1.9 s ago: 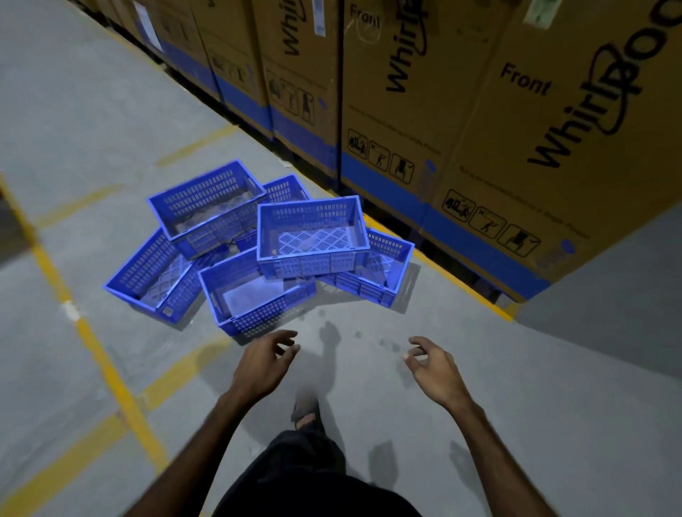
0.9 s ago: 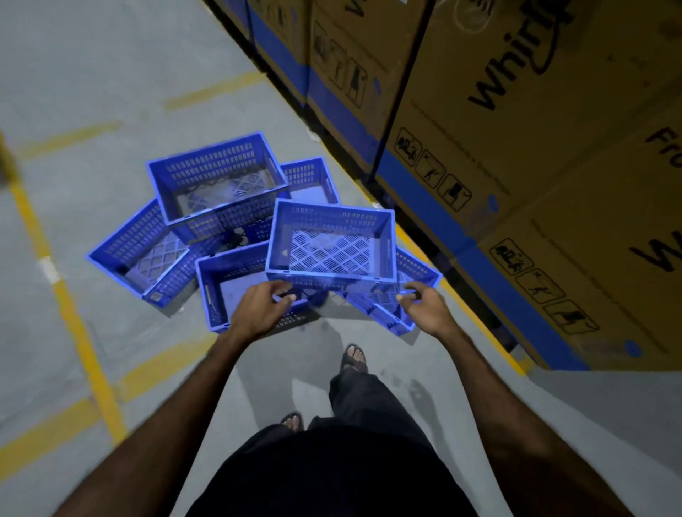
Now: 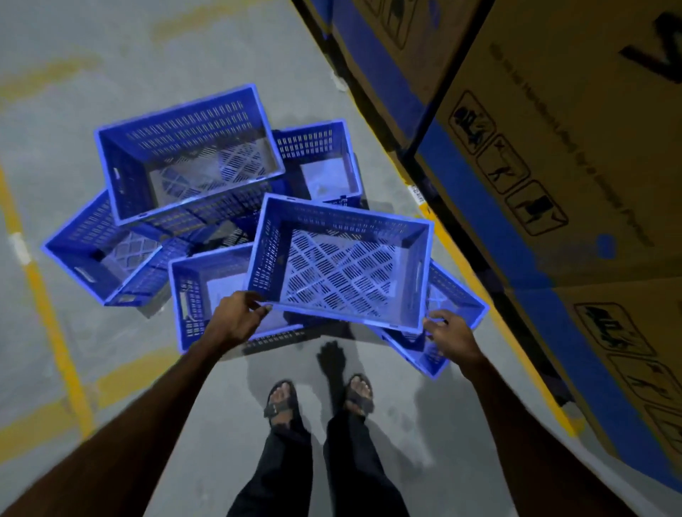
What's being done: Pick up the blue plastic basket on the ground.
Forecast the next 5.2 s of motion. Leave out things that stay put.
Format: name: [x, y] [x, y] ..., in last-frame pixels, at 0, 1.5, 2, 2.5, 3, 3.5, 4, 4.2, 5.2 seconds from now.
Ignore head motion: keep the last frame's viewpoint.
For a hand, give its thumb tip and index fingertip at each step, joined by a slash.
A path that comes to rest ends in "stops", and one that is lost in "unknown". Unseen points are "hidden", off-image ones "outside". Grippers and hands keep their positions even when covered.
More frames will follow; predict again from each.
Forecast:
blue plastic basket with lattice bottom: [340, 267] [327, 298] [259, 353] [60, 431] outside outside outside outside outside
left hand: [269, 306]/[264, 304] [180, 313]/[193, 283] [3, 425]/[16, 426] outside outside outside unknown
right hand: [422, 322]/[427, 322] [438, 285]/[451, 267] [406, 269]/[411, 266] [214, 274]/[209, 255] outside outside outside outside outside

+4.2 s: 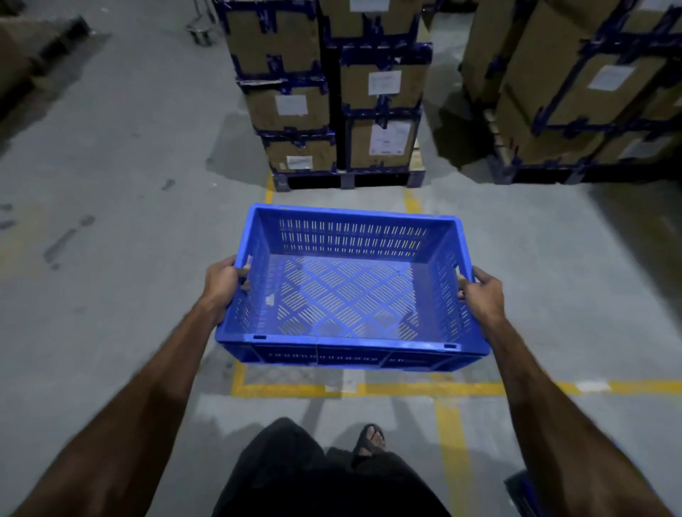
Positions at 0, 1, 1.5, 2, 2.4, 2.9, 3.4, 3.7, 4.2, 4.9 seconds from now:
blue plastic basket with lattice bottom: [352, 290] [343, 214] [349, 197] [348, 199] [346, 204] [344, 211] stops
left hand: [245, 275]/[255, 267] [257, 166]/[262, 168] [284, 140]/[287, 144] [297, 156]/[300, 159] [306, 171]/[306, 176] [304, 193]/[306, 191] [304, 199]/[306, 196] [305, 196]/[306, 196] [305, 195]/[305, 195] [308, 193]/[296, 194]
right hand: [459, 279]/[456, 272] [407, 166]/[407, 165] [407, 146]/[409, 148] [395, 154]/[395, 157] [386, 177]/[386, 175] [380, 192]/[379, 189] [379, 196]/[378, 191] [379, 196]/[379, 192] [379, 195]/[379, 193] [378, 194]/[388, 194]

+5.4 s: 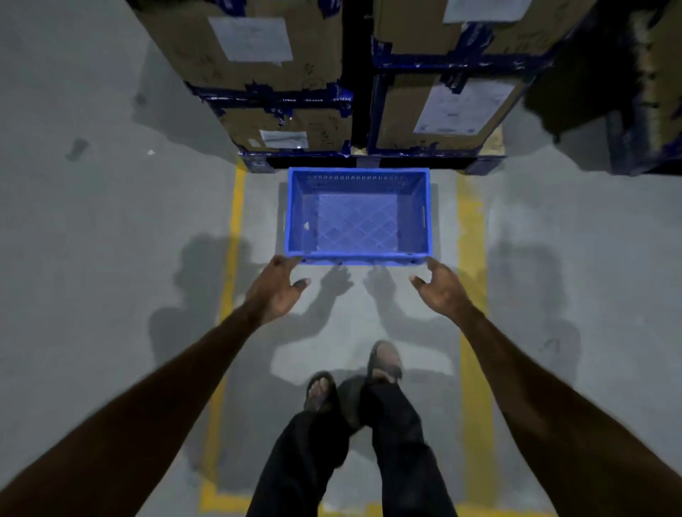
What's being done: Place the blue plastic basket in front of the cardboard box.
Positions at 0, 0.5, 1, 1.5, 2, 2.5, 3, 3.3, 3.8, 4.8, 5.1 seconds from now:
left hand: [307, 280]/[298, 257] [229, 430]/[218, 386] outside/[219, 454] outside outside outside outside unknown
right hand: [412, 279]/[425, 262] [450, 430]/[472, 389] outside/[504, 476] outside outside outside unknown

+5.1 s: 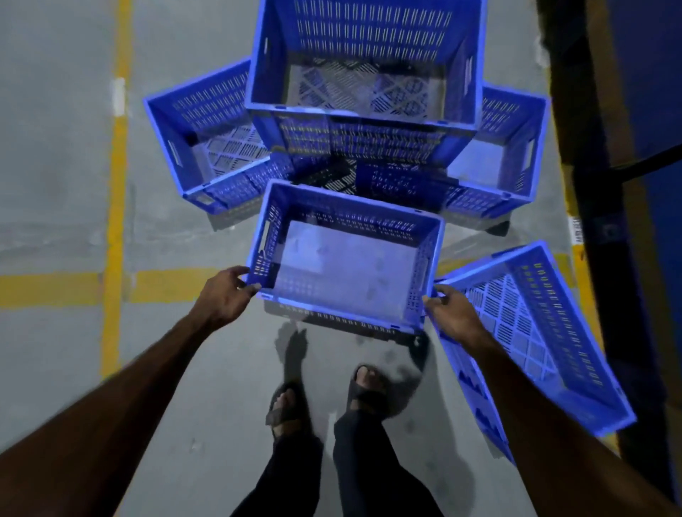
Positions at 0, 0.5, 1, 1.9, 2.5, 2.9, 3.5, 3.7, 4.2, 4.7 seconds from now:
blue plastic basket with solid bottom: [345, 259] [342, 260] [338, 266] [72, 492] outside outside outside outside outside hidden
left hand: [259, 286]/[248, 272] [258, 255]/[243, 243] [249, 259]/[243, 253] outside unknown
right hand: [422, 299]/[429, 294] [423, 263]/[433, 262] [422, 257]/[427, 252] [532, 436]/[511, 359] unknown

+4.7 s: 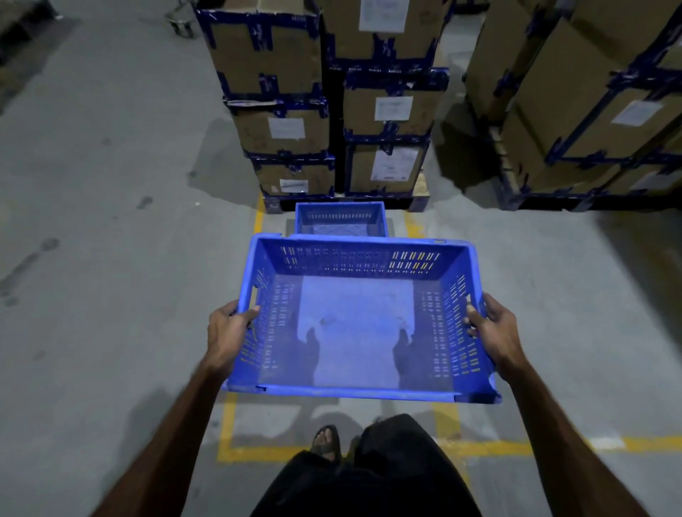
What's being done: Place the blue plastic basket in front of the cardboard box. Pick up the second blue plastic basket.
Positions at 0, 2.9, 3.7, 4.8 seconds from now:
blue plastic basket with solid bottom: [361, 318] [340, 208] [340, 213] [337, 216]
left hand: [256, 310]/[254, 316] [298, 205]/[295, 202] [294, 237]/[284, 232] [290, 243]/[297, 243]
right hand: [468, 306]/[465, 301] [383, 208]/[380, 202] [386, 248]/[386, 240] [383, 247]/[384, 241]

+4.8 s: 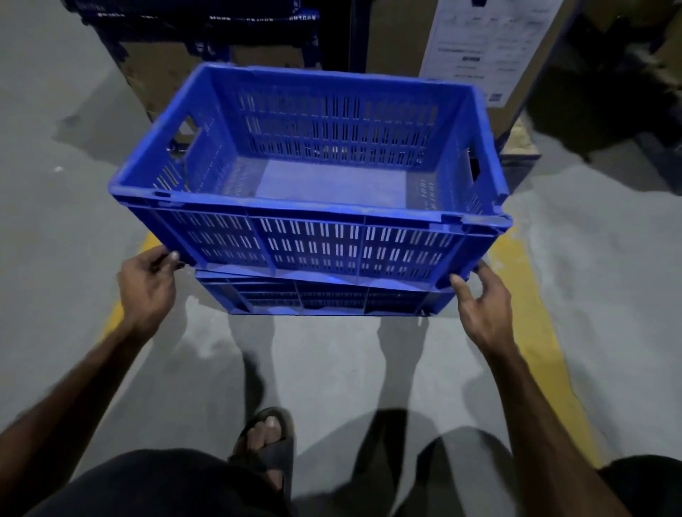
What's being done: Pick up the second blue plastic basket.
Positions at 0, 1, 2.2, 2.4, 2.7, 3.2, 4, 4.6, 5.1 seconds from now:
blue plastic basket with solid bottom: [320, 181] [328, 180] [335, 177] stops
left hand: [173, 254]/[191, 254] [189, 261]/[196, 254] [183, 275]/[203, 256] [136, 228]/[152, 213] [168, 116]/[181, 124] [217, 161]/[191, 121] [211, 165]/[182, 119] [229, 138]/[197, 84] [340, 111]/[337, 60]
right hand: [456, 274]/[459, 255] [469, 260]/[473, 239] [473, 271]/[478, 243] [507, 230]/[493, 218] [488, 120]/[478, 142] [466, 149]/[487, 132] [465, 156]/[488, 136] [442, 133]/[474, 102] [298, 171]/[330, 207]

